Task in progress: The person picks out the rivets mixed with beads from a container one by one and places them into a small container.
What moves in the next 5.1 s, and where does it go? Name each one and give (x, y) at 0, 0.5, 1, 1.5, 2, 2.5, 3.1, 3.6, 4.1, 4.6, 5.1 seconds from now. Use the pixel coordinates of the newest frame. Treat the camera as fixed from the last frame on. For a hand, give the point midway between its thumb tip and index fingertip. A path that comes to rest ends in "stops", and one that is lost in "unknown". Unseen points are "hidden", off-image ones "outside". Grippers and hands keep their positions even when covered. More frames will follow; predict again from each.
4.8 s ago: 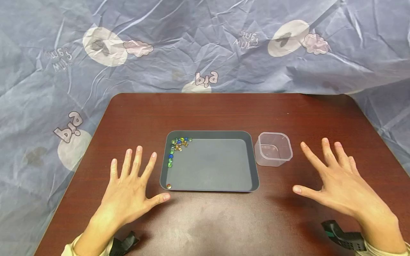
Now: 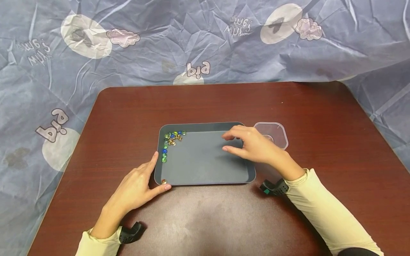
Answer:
right hand: (228, 145) (224, 142) (218, 140) (211, 139) (206, 137) (202, 136) (195, 135) (191, 133) (189, 133) (184, 131) (183, 135)

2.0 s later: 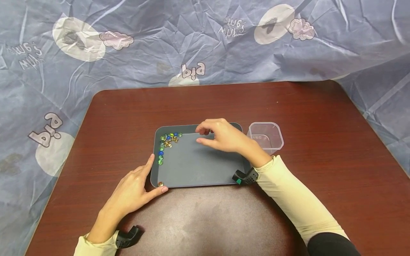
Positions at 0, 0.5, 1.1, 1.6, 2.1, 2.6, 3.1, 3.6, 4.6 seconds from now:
right hand: (202, 138) (197, 137) (190, 136) (186, 134) (184, 134) (179, 133) (178, 136) (180, 140) (179, 142)

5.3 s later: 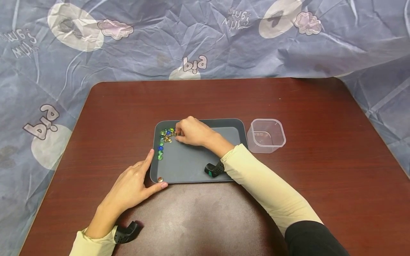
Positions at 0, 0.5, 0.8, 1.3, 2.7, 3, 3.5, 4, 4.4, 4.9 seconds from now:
small gold rivet: (176, 134) (179, 134) (182, 134) (185, 134) (208, 133) (214, 131) (223, 130) (234, 127) (244, 125) (255, 125)
right hand: (181, 137) (183, 135) (185, 135) (190, 135) (213, 133) (219, 132) (228, 132) (239, 129) (250, 127) (262, 126)

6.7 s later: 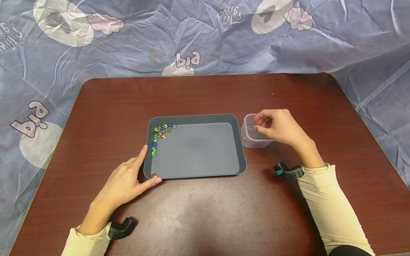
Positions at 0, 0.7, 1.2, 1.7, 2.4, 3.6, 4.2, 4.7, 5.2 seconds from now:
right hand: (261, 126) (257, 120) (251, 118) (240, 120) (228, 120) (209, 120) (202, 119) (194, 120) (187, 122)

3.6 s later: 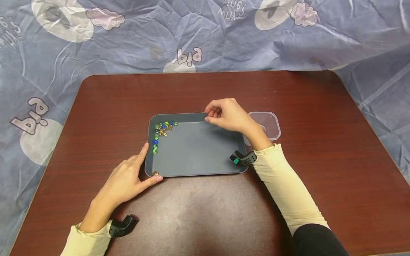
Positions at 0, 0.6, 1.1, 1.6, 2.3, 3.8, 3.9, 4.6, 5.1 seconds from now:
right hand: (211, 118) (204, 117) (196, 118) (188, 120) (180, 119) (174, 130) stops

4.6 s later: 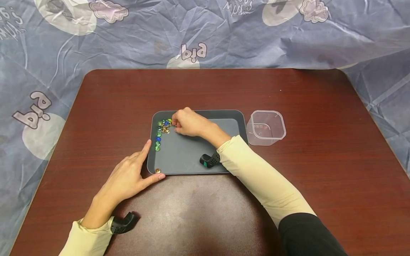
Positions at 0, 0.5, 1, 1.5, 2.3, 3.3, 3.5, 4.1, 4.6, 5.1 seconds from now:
small gold rivet: (175, 126) (176, 126) (177, 125) (178, 125) (181, 126) (190, 129) (191, 129) (199, 127) (208, 126) (216, 124)
right hand: (180, 128) (180, 128) (181, 127) (182, 126) (185, 128) (194, 130) (197, 130) (204, 128) (213, 126) (221, 125)

